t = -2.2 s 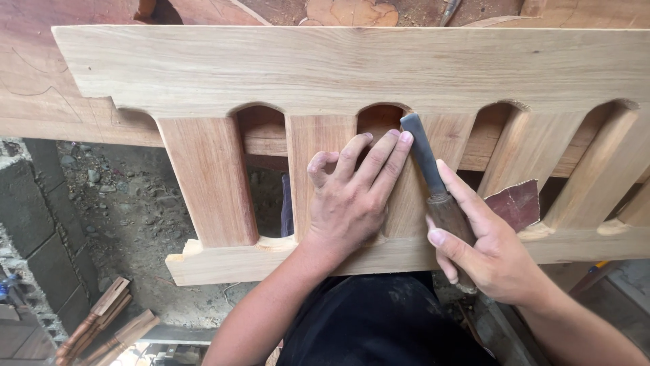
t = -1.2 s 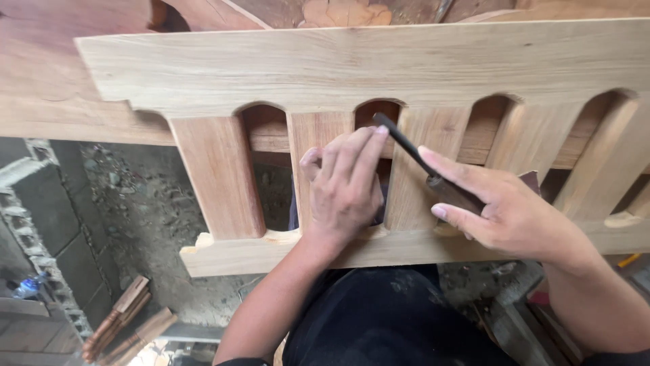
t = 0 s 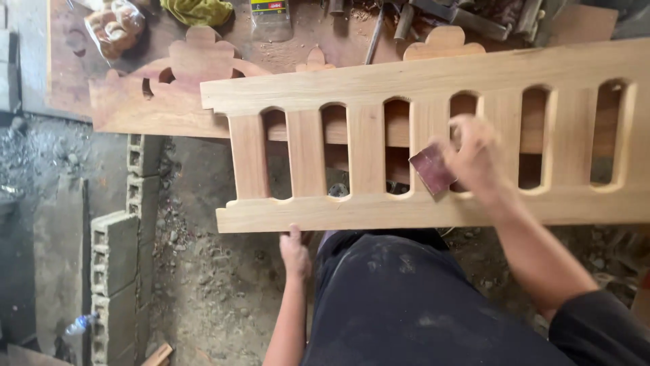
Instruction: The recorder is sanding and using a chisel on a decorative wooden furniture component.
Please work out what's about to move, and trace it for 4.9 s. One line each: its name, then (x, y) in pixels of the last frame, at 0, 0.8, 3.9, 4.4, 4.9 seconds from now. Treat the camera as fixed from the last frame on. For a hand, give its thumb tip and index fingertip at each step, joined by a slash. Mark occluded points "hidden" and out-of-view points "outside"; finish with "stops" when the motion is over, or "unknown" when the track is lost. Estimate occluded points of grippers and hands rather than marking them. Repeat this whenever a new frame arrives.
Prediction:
slotted light wooden panel: (432, 137) (491, 120) (471, 159) (536, 163) (480, 155)
maroon sandpaper piece: (434, 170) (571, 207) hidden (561, 236) (572, 240)
left hand: (289, 226)/(291, 218) (314, 237)/(302, 226) (342, 254)/(351, 236) (305, 241)/(314, 225) (350, 261)/(343, 249)
right hand: (431, 138)/(452, 126) (581, 203)/(578, 186) unknown

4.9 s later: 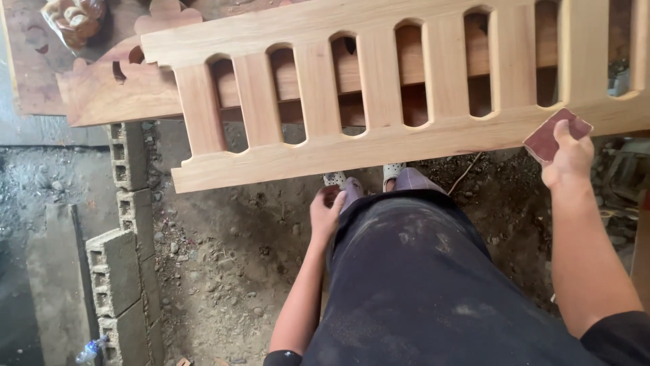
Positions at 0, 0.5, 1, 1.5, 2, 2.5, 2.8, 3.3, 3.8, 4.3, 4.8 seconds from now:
slotted light wooden panel: (447, 71) (369, 91) (369, 91) (369, 91) (369, 91) (369, 91) (369, 91) (369, 91) (369, 91) (377, 71) (309, 54)
maroon sandpaper piece: (557, 136) (582, 121) (397, 54) (329, 76) (366, 74) (351, 46) (351, 48) (380, 73) (392, 92) (370, 73) (278, 66)
left hand: (345, 194)/(338, 188) (384, 180)/(379, 176) (281, 96)/(278, 95) (240, 34)/(238, 35) (259, 28)/(257, 28) (261, 23)/(262, 37) (256, 29)/(258, 40) (286, 77)/(245, 72) (282, 73)/(250, 68) (259, 84)/(250, 77) (202, 48)/(200, 45)
right hand: (565, 118)/(565, 112) (569, 123)/(573, 113) (383, 50)/(389, 45) (317, 75)/(330, 72) (355, 71)/(368, 68) (342, 58)/(353, 55) (345, 54)/(357, 50) (368, 72)/(379, 65) (378, 82)/(388, 81) (356, 54)/(357, 62) (268, 59)/(274, 57)

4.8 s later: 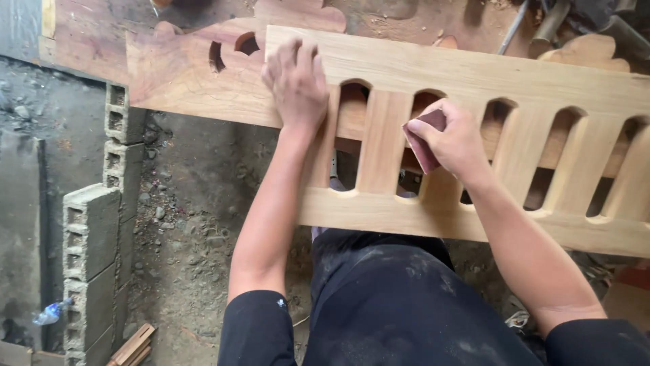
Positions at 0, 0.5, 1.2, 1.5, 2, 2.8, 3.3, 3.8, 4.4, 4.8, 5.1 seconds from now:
slotted light wooden panel: (477, 147) (426, 128) (402, 134) (402, 134) (402, 134) (402, 134) (402, 134) (402, 134) (402, 134) (417, 153) (442, 151)
maroon sandpaper piece: (426, 139) (378, 115) (391, 104) (385, 127) (375, 115) (382, 125) (377, 148) (366, 116) (376, 136) (446, 140) (443, 188)
left hand: (318, 58)/(314, 49) (312, 36)/(308, 38) (315, 38)/(311, 39) (317, 40)/(312, 42) (314, 42)/(311, 47) (312, 37)/(308, 38) (306, 44)/(300, 56) (303, 47)/(296, 59) (308, 48)/(302, 58) (350, 93)/(336, 49) (354, 106)/(355, 49)
right hand: (415, 124)/(423, 123) (366, 97)/(387, 100) (370, 86)/(384, 89) (370, 101)/(387, 103) (368, 92)/(389, 96) (372, 91)/(386, 93) (370, 125)/(381, 125) (359, 99)/(371, 99) (365, 108)/(377, 107) (440, 111)/(454, 99) (434, 169)/(442, 161)

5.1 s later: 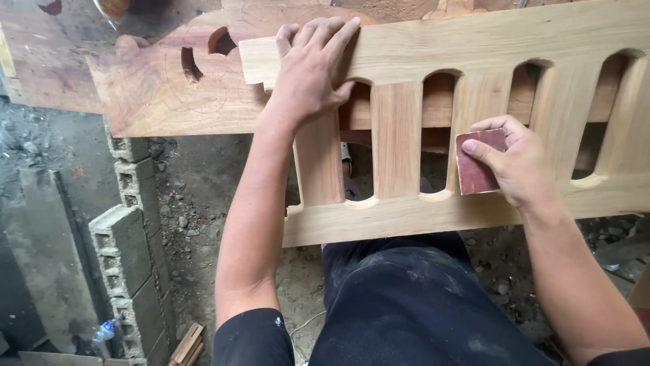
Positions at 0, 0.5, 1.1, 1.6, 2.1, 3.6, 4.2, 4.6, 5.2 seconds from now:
slotted light wooden panel: (477, 122) (475, 114) (471, 118) (478, 120) (478, 120) (478, 120) (438, 164) (382, 127) (382, 127)
maroon sandpaper piece: (480, 163) (462, 162) (384, 125) (379, 111) (386, 172) (438, 252) (395, 133) (392, 140) (389, 145)
left hand: (361, 87)/(352, 17) (369, 85)/(348, 18) (302, 25)/(299, 24) (294, 29)/(293, 29) (379, 165)/(389, 156) (405, 245)/(409, 233) (319, 48)/(307, 60) (315, 46)/(304, 58) (314, 43)/(305, 52)
right hand: (467, 142)/(474, 131) (448, 145)/(454, 139) (370, 98)/(384, 96) (361, 86)/(382, 82) (385, 203)/(385, 171) (436, 232)/(434, 220) (384, 117)/(408, 124) (382, 116)/(400, 125) (377, 122)/(403, 125)

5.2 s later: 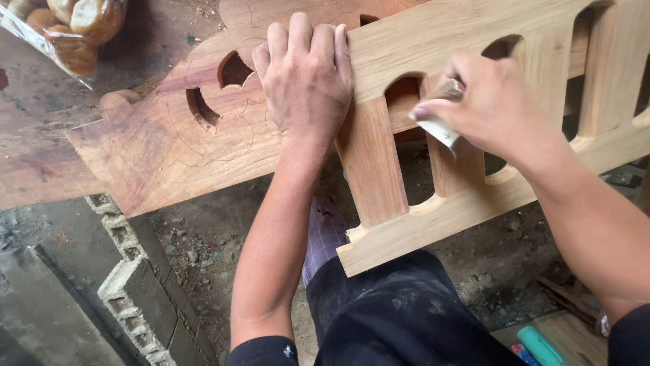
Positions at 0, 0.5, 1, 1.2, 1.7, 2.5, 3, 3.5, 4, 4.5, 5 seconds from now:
slotted light wooden panel: (498, 117) (498, 117) (498, 117) (498, 117) (498, 117) (492, 129) (474, 142) (461, 141) outside outside outside
maroon sandpaper piece: (440, 120) (456, 137) (431, 107) (455, 134) (441, 101) (485, 153) (442, 125) (504, 110) (560, 198) (610, 161) outside
left hand: (342, 29)/(328, 41) (339, 22)/(327, 40) (341, 23)/(328, 39) (338, 21)/(326, 37) (342, 25)/(326, 40) (386, 52)/(360, 6) (353, 31)/(335, 41) (341, 47)/(327, 52) (328, 46)/(327, 15) (506, 23)/outside (479, 21)/outside
right hand: (419, 99)/(450, 94) (443, 115)/(454, 112) (419, 69)/(439, 74) (422, 107)/(451, 107) (411, 82)/(442, 73) (463, 121)/(478, 121) (422, 86)/(442, 86) (525, 41)/(513, 43) (582, 162)/(574, 163) (620, 144)/(626, 134) outside

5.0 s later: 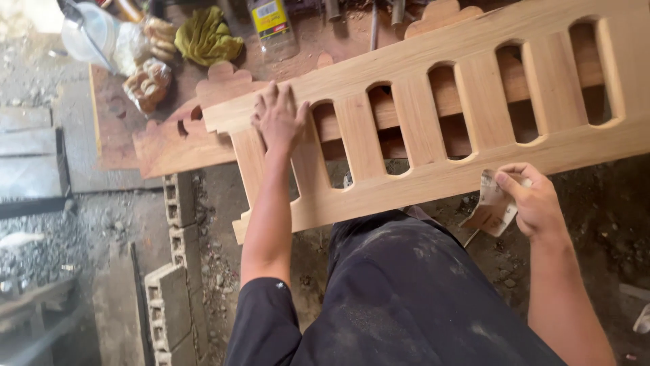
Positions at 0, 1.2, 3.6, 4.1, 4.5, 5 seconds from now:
slotted light wooden panel: (482, 102) (496, 107) (345, 132) (310, 285) outside (454, 212)
maroon sandpaper piece: (493, 205) (553, 149) hidden hidden hidden (438, 151)
left hand: (309, 104)/(286, 85) (400, 170)/(367, 148) (300, 204)/(312, 182) (262, 261)/(257, 238) outside/(207, 363) (580, 309)/(503, 248)
right hand: (499, 174)/(500, 172) (582, 127)/(582, 123) unknown

